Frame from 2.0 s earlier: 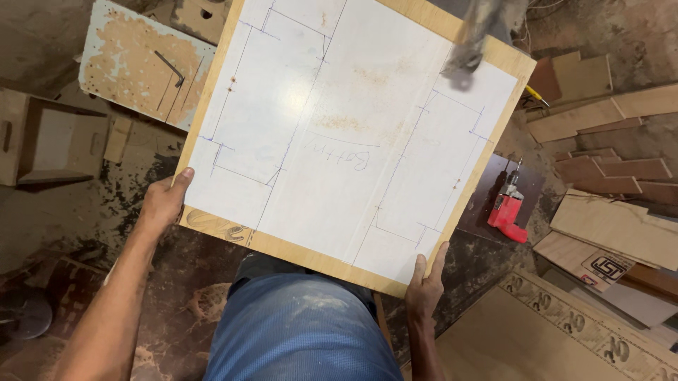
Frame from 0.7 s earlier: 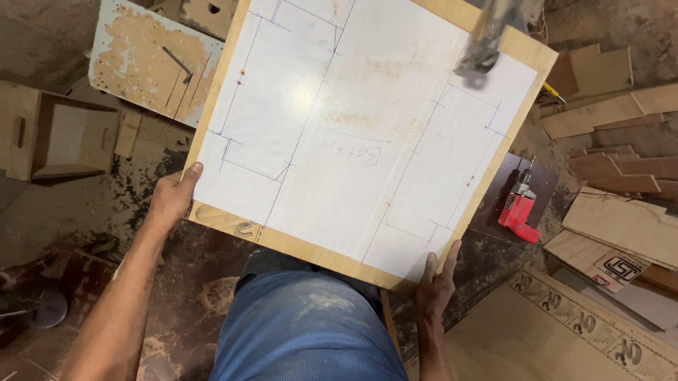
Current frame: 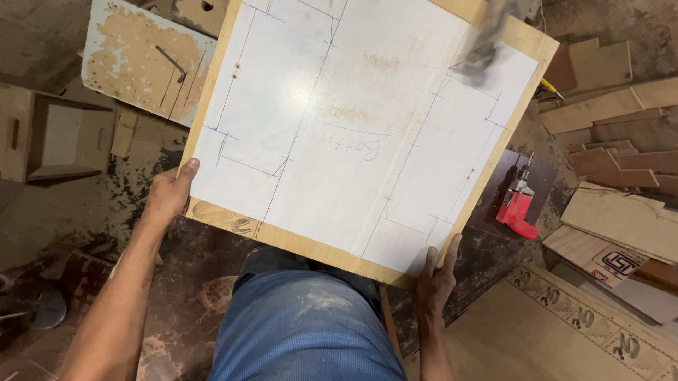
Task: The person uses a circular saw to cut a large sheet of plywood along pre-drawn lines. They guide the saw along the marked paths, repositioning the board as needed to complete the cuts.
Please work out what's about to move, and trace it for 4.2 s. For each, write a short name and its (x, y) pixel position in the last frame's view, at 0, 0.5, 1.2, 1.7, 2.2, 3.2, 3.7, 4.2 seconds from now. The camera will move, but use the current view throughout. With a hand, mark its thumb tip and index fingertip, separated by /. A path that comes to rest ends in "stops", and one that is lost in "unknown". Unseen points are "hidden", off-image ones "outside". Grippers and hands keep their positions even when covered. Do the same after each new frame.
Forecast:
plywood sheet with white marked face: (358, 110) (360, 110) (362, 107) (365, 105) (368, 104) (374, 98) (374, 107) (368, 97)
left hand: (194, 163)/(193, 175) (194, 160)/(193, 173) (194, 156)/(193, 171) (195, 154)/(194, 168) (197, 153)/(196, 169) (200, 152)/(201, 168) (192, 139)/(191, 155) (206, 206)/(213, 208)
right hand: (432, 251)/(460, 236) (431, 250)/(460, 236) (434, 247)/(462, 233) (436, 245)/(465, 231) (438, 246)/(466, 232) (449, 239)/(473, 227) (536, 79)/(541, 62) (525, 44)/(534, 9)

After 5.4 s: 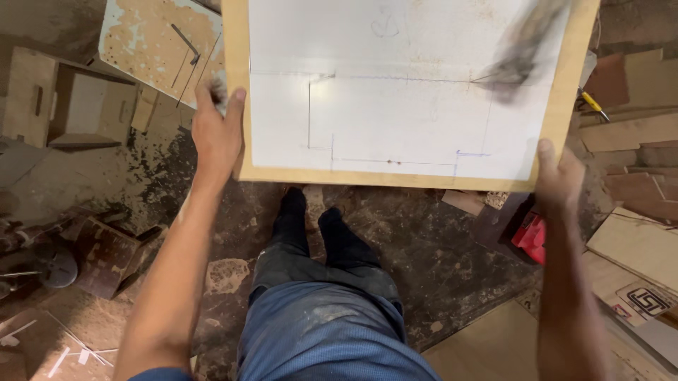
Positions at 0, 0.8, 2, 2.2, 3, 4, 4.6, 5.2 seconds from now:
plywood sheet with white marked face: (411, 21) (566, 30) (573, 52) (567, 50) (572, 48) (571, 43) (569, 46) (564, 41)
left hand: (243, 94)/(222, 90) (399, 104)/(359, 69) (397, 89)/(369, 60) (395, 88)/(368, 61) (397, 86)/(366, 58) (399, 83)/(373, 48) (403, 79)/(375, 43) (398, 98)/(372, 76)
right hand: (549, 142)/(538, 152) (406, 193)/(394, 193) (534, 199)/(524, 202) (530, 202)/(521, 204) (530, 204)/(519, 203) (530, 204)/(518, 208) (539, 198)/(526, 202) (570, 168)/(559, 171)

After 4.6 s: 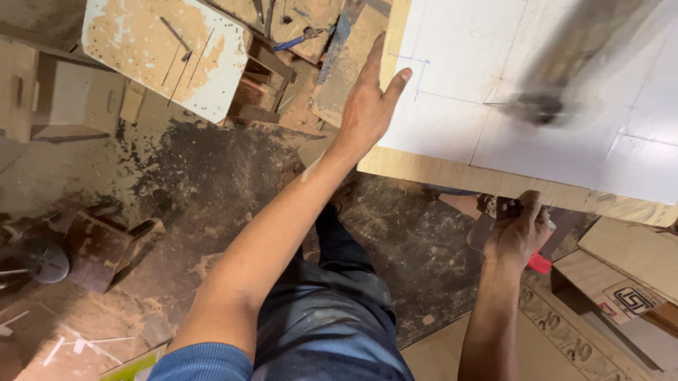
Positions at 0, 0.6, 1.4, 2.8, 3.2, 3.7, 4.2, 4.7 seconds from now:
plywood sheet with white marked face: (581, 42) (576, 37) (536, 32) (444, 3) (442, 22) (442, 28) (447, 24) (451, 21)
left hand: (408, 74)/(380, 36) (403, 93)/(376, 70) (377, 8)/outside (269, 84)/(280, 95) outside/(228, 10) outside/(230, 2) outside outside/(236, 2)
right hand: (543, 197)/(529, 202) (576, 168)/(564, 170) (458, 178)/(495, 185) (510, 178)/(541, 160) (507, 177)/(536, 162) (507, 170)/(536, 156) stops

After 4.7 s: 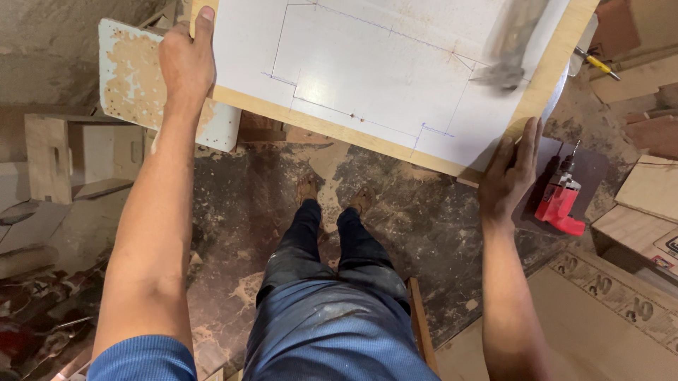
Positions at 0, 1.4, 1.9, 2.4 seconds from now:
plywood sheet with white marked face: (411, 8) outside stops
left hand: (205, 12)/(204, 43) (202, 2)/(203, 33) (201, 1)/(202, 34) outside/(201, 26)
right hand: (509, 140)/(534, 119) (516, 136)/(538, 115) (521, 132)/(543, 110) (523, 131)/(545, 109)

